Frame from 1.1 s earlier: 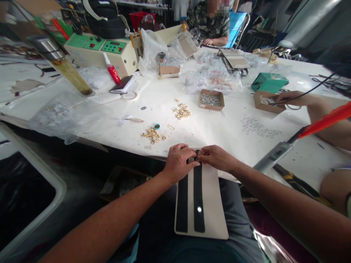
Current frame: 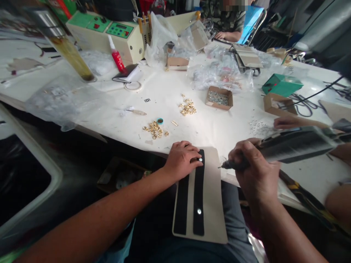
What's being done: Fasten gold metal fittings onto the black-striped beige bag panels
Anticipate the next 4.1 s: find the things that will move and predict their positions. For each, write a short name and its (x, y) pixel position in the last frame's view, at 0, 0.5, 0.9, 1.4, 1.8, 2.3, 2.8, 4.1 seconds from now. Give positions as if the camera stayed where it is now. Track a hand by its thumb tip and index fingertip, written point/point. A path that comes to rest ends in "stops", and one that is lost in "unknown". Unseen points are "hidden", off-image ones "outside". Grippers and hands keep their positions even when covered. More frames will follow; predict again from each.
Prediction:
grey electric screwdriver: (282, 148) (245, 138) (242, 138) (242, 139) (242, 140) (240, 140) stops
right hand: (243, 144)/(248, 149) (213, 138)/(212, 144) (210, 138)/(211, 149) (209, 140)/(209, 152) (208, 142)/(208, 153) (206, 144)/(212, 153) (204, 144)/(211, 155) (203, 145)/(208, 153)

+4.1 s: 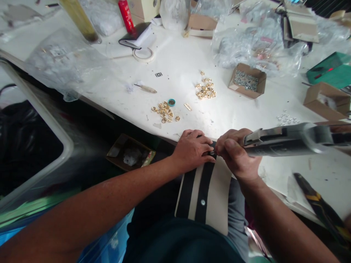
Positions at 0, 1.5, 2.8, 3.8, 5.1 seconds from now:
black-striped beige bag panel: (205, 190) (213, 188) (214, 176) (231, 221) (204, 228)
grey electric screwdriver: (277, 141) (288, 173) hidden hidden hidden
left hand: (217, 161)/(211, 152) (211, 160)/(205, 153) (195, 182)/(195, 172) (217, 198)/(210, 203) (197, 206)/(191, 179)
right hand: (225, 141)/(228, 151) (283, 176)/(280, 168) outside (250, 234)/(229, 225) (237, 243)/(235, 245)

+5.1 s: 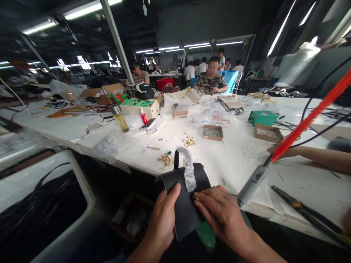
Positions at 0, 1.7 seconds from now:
left hand: (179, 184)/(181, 184) (175, 190)/(178, 200)
right hand: (200, 202)/(195, 196) (205, 115)/(205, 117)

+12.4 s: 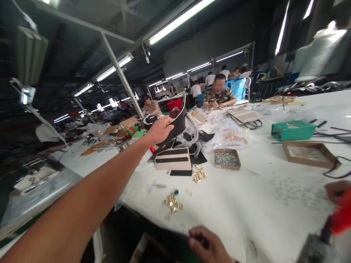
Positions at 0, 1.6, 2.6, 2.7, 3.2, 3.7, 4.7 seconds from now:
black-striped beige bag panel: (174, 128) outside outside outside outside outside outside
gold metal fitting: hidden (182, 210) outside outside outside outside hidden
left hand: (172, 128)/(172, 127) outside outside outside outside outside outside/(199, 257)

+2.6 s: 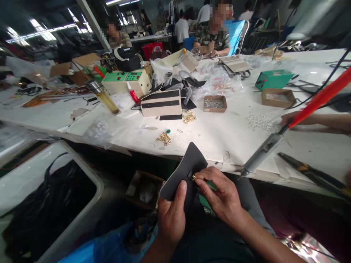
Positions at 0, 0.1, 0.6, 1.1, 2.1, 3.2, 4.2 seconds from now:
black-striped beige bag panel: (184, 178) (187, 178) (200, 178) (188, 183) (202, 188) (199, 181) (203, 184)
gold metal fitting: (194, 178) (197, 178) (207, 177) (195, 175) hidden hidden hidden
left hand: (183, 182)/(181, 174) (187, 183)/(184, 175) (205, 187)/(204, 179) (200, 196)/(190, 181) (197, 167)/(191, 159) (194, 155)/(192, 152) (195, 155)/(193, 148)
right hand: (199, 182)/(195, 180) (203, 182)/(198, 180) (212, 182)/(207, 177) (203, 196)/(197, 175) (206, 167)/(205, 176) (201, 154)/(203, 158) (200, 154)/(205, 156)

